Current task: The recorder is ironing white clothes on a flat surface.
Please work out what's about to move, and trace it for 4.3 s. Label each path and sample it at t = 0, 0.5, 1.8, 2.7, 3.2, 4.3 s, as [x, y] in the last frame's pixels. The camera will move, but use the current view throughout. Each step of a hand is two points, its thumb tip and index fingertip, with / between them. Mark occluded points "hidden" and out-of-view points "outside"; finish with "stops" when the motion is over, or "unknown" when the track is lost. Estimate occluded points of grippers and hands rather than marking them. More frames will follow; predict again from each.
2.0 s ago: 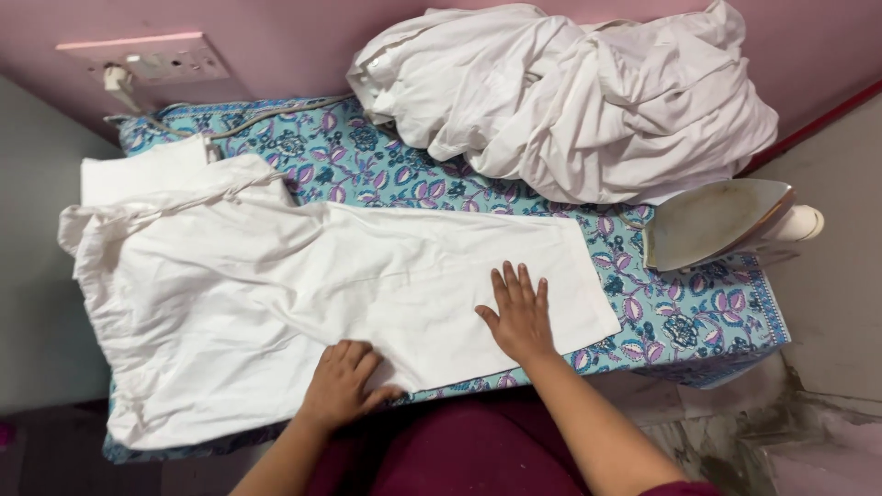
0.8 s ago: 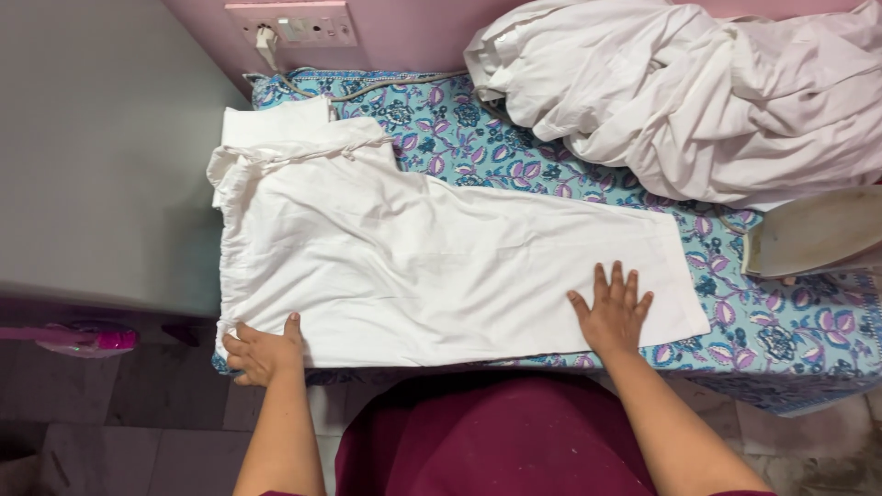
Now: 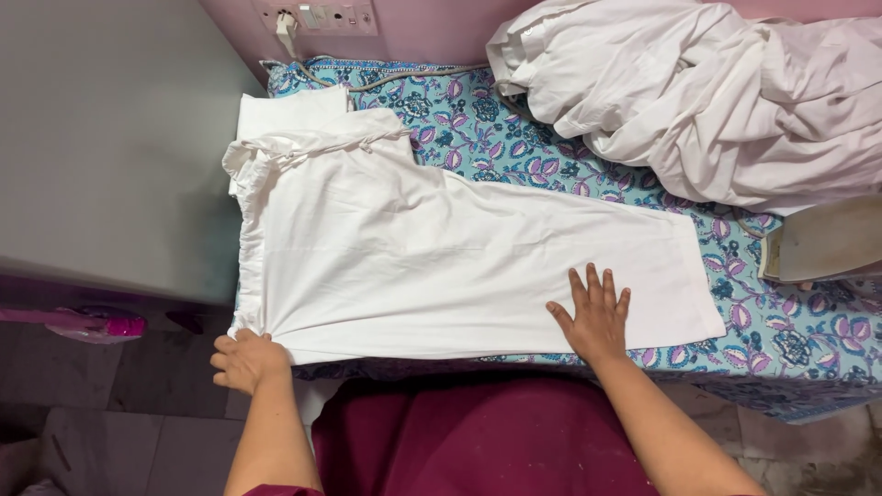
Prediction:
electric iron with cream handle: [830, 241] [830, 241] [830, 241] [830, 241] [830, 241] [659, 298]
left hand: [263, 336]/[251, 344] [485, 363]/[477, 323] [545, 373]/[543, 366] [531, 336]/[536, 254] stops
right hand: [548, 304]/[573, 272] [545, 309]/[569, 275] [701, 313]/[725, 306] [632, 259]/[657, 234] [818, 303]/[828, 303] [688, 286]/[676, 265]

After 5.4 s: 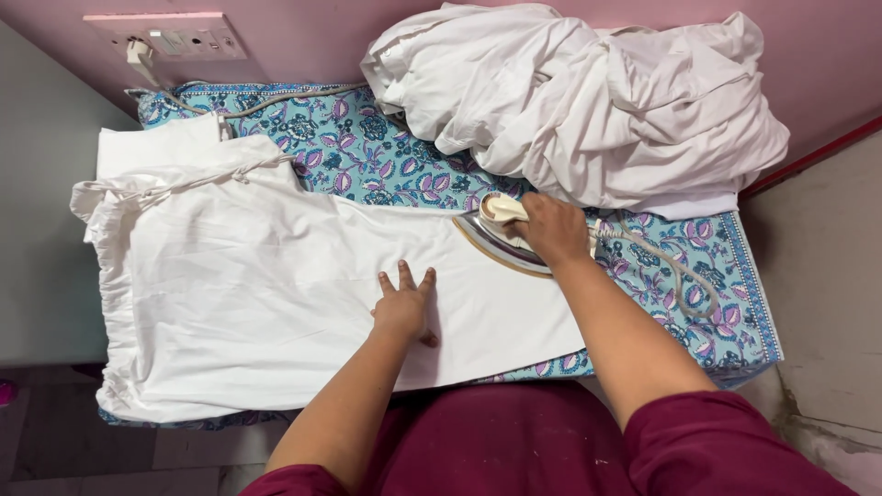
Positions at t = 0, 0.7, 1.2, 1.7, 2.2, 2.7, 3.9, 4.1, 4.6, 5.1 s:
electric iron with cream handle: [517, 237] [508, 252] [496, 327] [429, 322] [382, 268] [374, 217] [461, 235] [471, 248] [407, 315] [406, 376]
left hand: [432, 350]/[431, 266] [426, 352]/[429, 268] [418, 350]/[400, 280] [348, 365]/[308, 293] [352, 363]/[309, 294] [352, 360]/[309, 291] [347, 365]/[309, 292] [347, 366]/[308, 293] [352, 370]/[312, 294] [341, 379]/[311, 294]
right hand: [505, 227]/[530, 214] [495, 251]/[507, 229] [491, 328]/[505, 304] [431, 319]/[441, 293] [391, 267]/[404, 243] [378, 219]/[395, 194] [458, 224]/[484, 205] [467, 235]/[495, 220] [408, 310]/[427, 286] [412, 371]/[428, 343]

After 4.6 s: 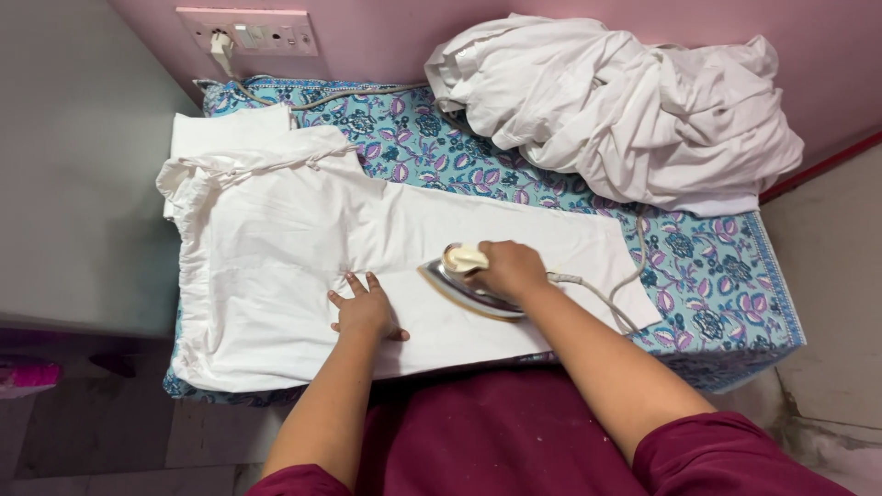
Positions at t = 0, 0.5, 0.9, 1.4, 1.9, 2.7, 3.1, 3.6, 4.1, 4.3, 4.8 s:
electric iron with cream handle: [475, 282] [473, 336] [536, 306] [620, 287] [627, 248] [608, 307] [597, 261] [580, 202] [572, 227] [562, 259] [531, 315]
left hand: [408, 341]/[367, 270] [396, 350]/[366, 270] [388, 341]/[362, 267] stops
right hand: [467, 283]/[482, 263] [470, 341]/[484, 315] [528, 298]/[556, 289] [615, 272]/[648, 271] [622, 236]/[655, 231] [605, 309]/[622, 291] [594, 258]/[612, 242] [575, 197]/[588, 180] [566, 230]/[579, 212] [559, 265]/[571, 245] [534, 317]/[544, 299]

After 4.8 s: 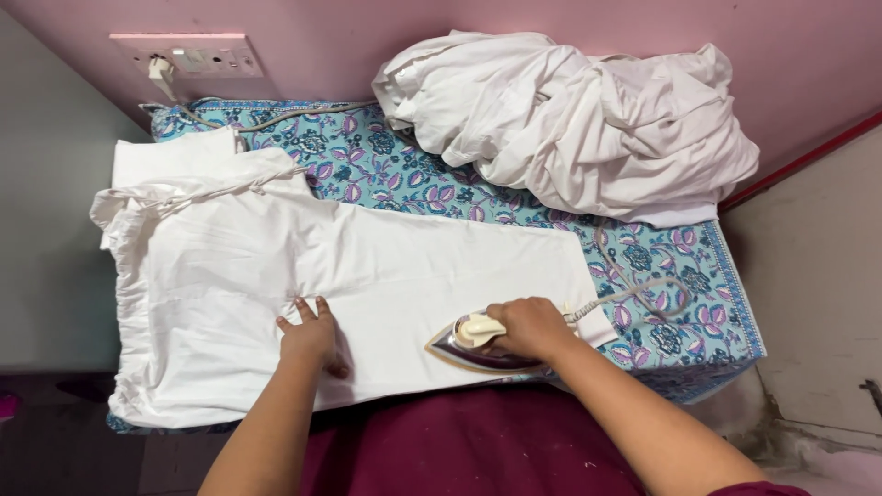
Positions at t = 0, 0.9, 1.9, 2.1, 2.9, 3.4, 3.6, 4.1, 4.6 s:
electric iron with cream handle: [485, 342] [392, 245] [429, 245] [465, 253] [522, 308] [414, 344] [390, 360] [449, 371] [549, 338]
left hand: [342, 377]/[316, 296] [349, 380]/[322, 299] [352, 387]/[324, 303] [352, 387]/[323, 305] [353, 384]/[332, 307] [317, 402]/[324, 393] [317, 406]/[323, 397] [362, 365]/[362, 355] [445, 361]/[418, 311]
right hand: [488, 344]/[498, 325] [387, 246]/[402, 223] [419, 233]/[444, 219] [456, 243]/[481, 229] [515, 303]/[535, 283] [413, 345]/[426, 316] [390, 362]/[401, 331] [459, 361]/[462, 342] [547, 331]/[567, 319]

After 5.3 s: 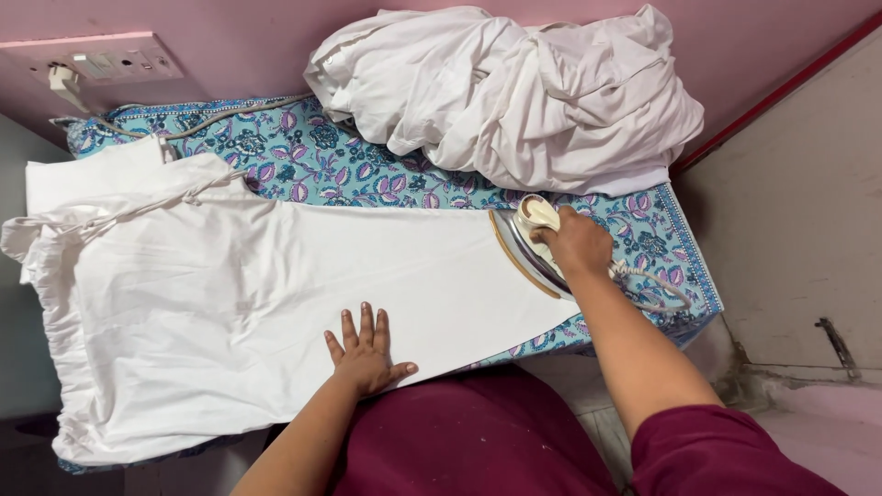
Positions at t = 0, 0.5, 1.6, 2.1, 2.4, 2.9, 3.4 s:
electric iron with cream handle: [535, 245] [543, 245] [609, 216] [619, 208] stops
right hand: [528, 235]/[561, 228] [533, 236]/[566, 229] [634, 203]/[637, 189] [635, 221]/[650, 196] [626, 232]/[649, 213] [524, 277]/[536, 268] [436, 343]/[439, 306]

